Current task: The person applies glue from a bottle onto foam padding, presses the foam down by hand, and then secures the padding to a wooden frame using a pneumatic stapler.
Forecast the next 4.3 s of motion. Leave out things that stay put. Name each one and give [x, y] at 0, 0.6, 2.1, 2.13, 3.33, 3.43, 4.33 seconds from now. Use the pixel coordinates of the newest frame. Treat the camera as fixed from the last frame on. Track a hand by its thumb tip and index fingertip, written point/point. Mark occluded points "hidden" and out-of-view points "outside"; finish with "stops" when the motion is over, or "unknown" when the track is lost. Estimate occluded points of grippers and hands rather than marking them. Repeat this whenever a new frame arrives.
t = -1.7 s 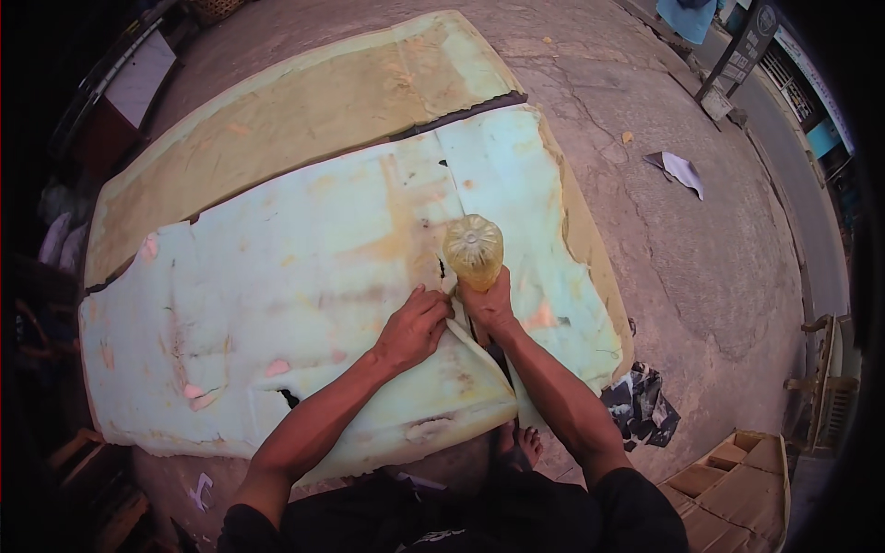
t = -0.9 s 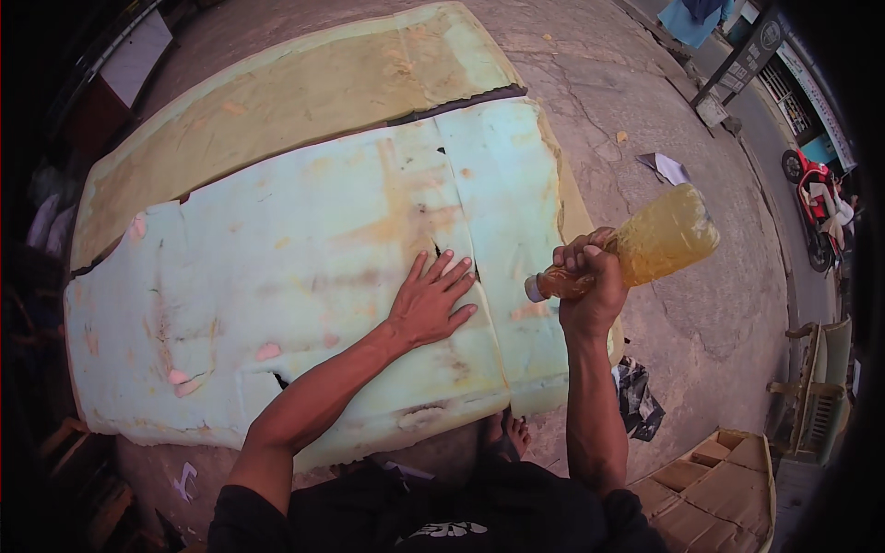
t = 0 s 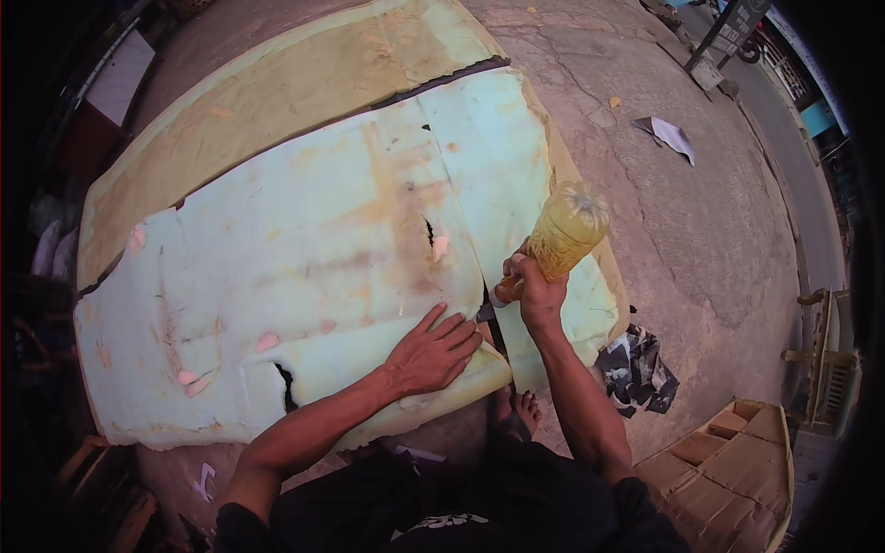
plastic bottle of yellow glue: [556, 242] [432, 319] [658, 293] [659, 296] [411, 289] [379, 302] [316, 349]
left hand: [466, 360]/[477, 335] [458, 365]/[464, 338] [516, 339]/[526, 289] [515, 348]/[526, 299] [336, 415]/[303, 375] [332, 416]/[304, 376] [190, 428]/[180, 442]
right hand: [522, 254]/[523, 252] [442, 320]/[452, 303] [630, 289]/[622, 288] [632, 289]/[624, 288] [389, 334]/[398, 315] [358, 353]/[371, 329] [331, 376]/[340, 348]

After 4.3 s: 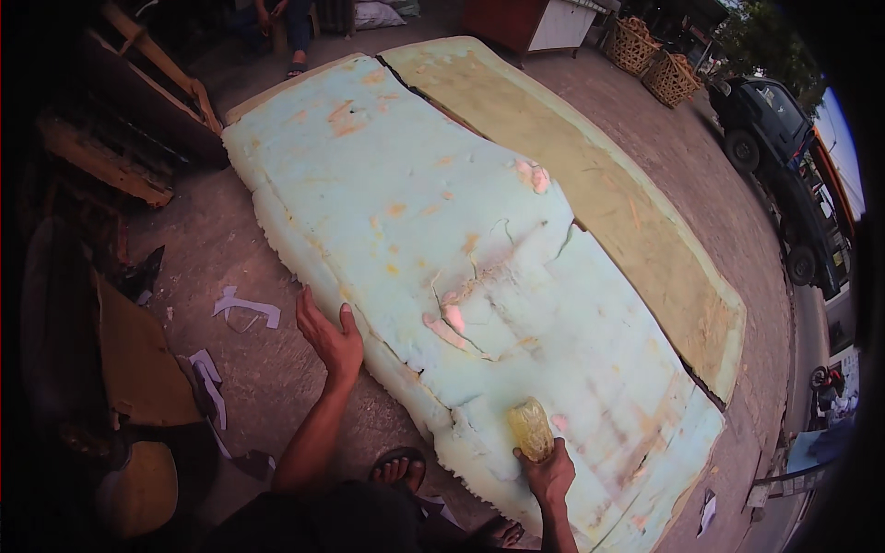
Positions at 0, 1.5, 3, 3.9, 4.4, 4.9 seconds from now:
plastic bottle of yellow glue: [532, 431] [670, 462] [604, 430] [596, 406] [547, 405] [529, 420]
small square foam patch: [487, 426] [487, 426] [475, 420] [459, 419] stops
left hand: [352, 307]/[320, 292] [486, 516]/[530, 452] [450, 433]/[459, 412] [435, 435]/[449, 407] [433, 436]/[447, 408] [436, 433]/[452, 403]
right hand: [518, 455]/[547, 451] [636, 460]/[633, 463] [552, 437]/[557, 426] [561, 412]/[563, 407] [530, 399]/[532, 397] [518, 409]/[520, 402]

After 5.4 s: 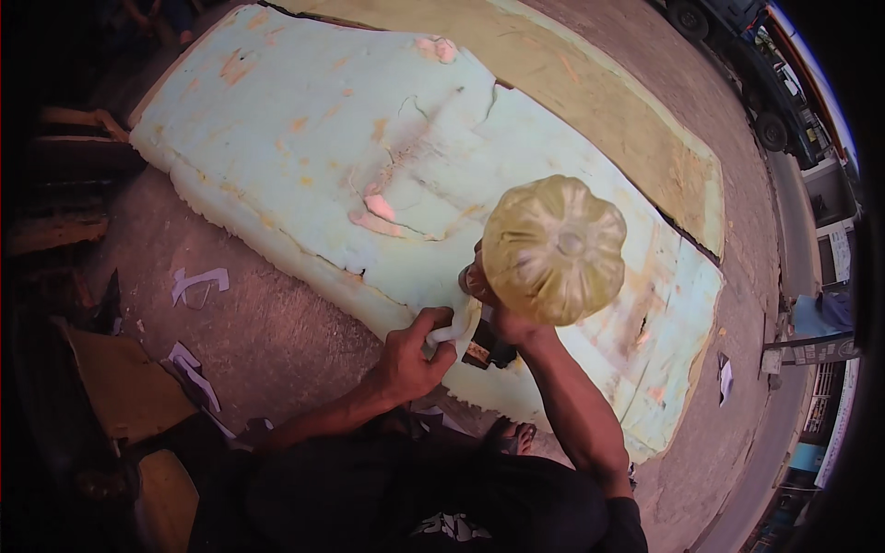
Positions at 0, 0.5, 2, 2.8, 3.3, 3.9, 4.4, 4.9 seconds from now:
plastic bottle of yellow glue: [543, 256] [597, 211] [561, 460] [523, 479] stops
small square foam patch: [454, 329] [464, 323] [499, 319] stops
left hand: [449, 339]/[446, 311] [449, 339]/[448, 317] [482, 362]/[506, 334] [480, 353]/[496, 322] [499, 364]/[504, 320] [469, 314]/[472, 271] [466, 92]/[463, 69] [475, 85]/[476, 80]
right hand: [481, 237]/[483, 241] [545, 218]/[541, 219] [561, 482]/[577, 466] [537, 352]/[550, 320] [517, 342]/[541, 303] [494, 299]/[517, 255] [495, 149]/[505, 124] [495, 121]/[514, 106]

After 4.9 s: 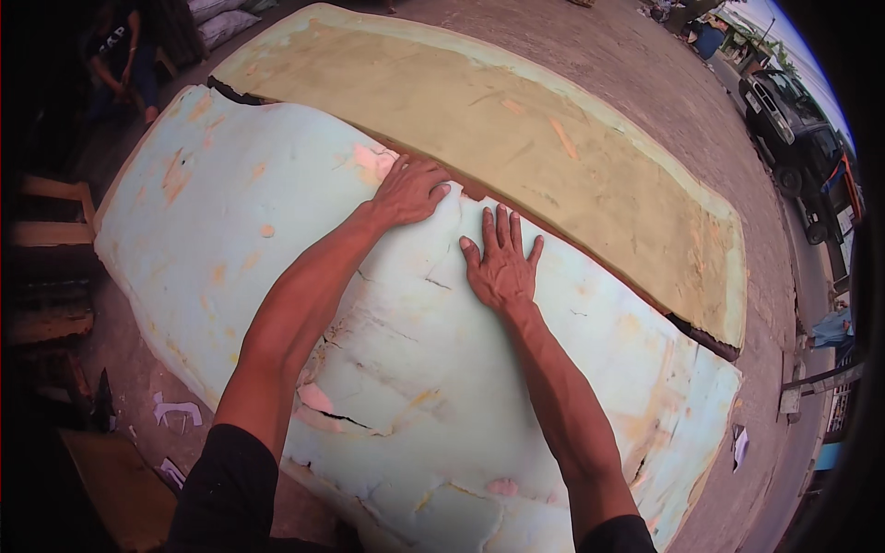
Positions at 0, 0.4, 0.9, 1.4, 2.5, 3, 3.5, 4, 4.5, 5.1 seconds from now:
left hand: [441, 188]/[443, 177] [458, 195]/[459, 190] [399, 172]/[383, 139] [415, 191]/[400, 154] [508, 205]/[499, 188] unknown

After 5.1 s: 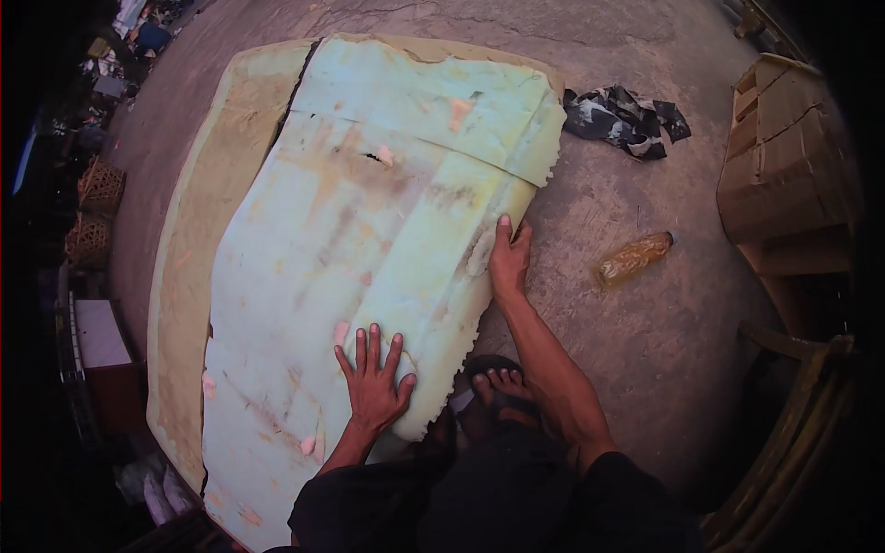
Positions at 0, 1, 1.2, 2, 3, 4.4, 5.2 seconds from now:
left hand: [412, 374]/[397, 336] [420, 372]/[402, 342] [368, 385]/[346, 357] [410, 431]/[373, 407] [332, 533]/[344, 538] [324, 468]/[295, 456] [348, 385]/[318, 358]
right hand: [503, 218]/[514, 220] [440, 329]/[472, 284] [404, 380]/[380, 349] [424, 404]/[381, 407] [417, 405]/[385, 402] [319, 388]/[285, 367] unknown

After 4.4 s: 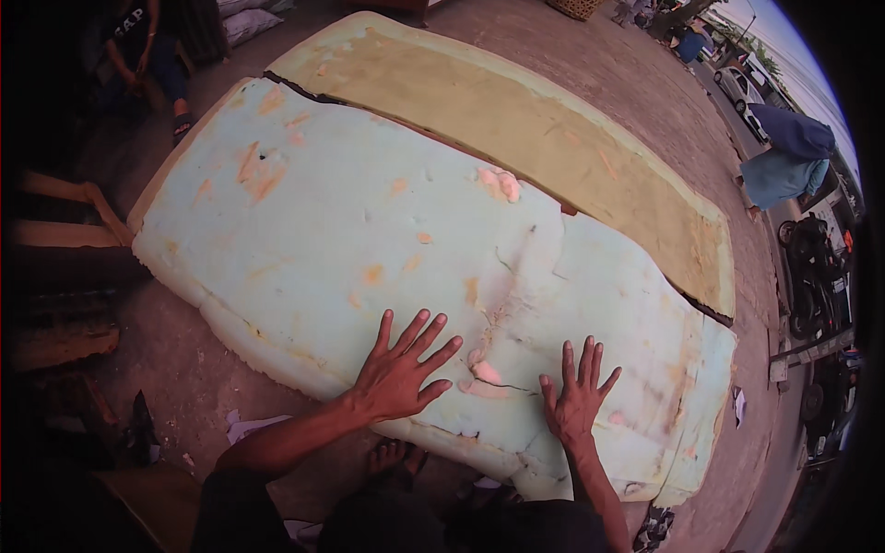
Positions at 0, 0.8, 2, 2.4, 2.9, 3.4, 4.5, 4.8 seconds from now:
plastic bottle of yellow glue: outside outside outside [622, 542] [695, 472] [291, 185] [116, 203] [100, 167]
left hand: [447, 384]/[459, 341] [552, 411]/[578, 381] [438, 347]/[446, 313] [512, 361]/[518, 343] [679, 492]/[699, 459] [319, 228]/[289, 191] [114, 207]/[104, 206] [111, 164]/[101, 174]

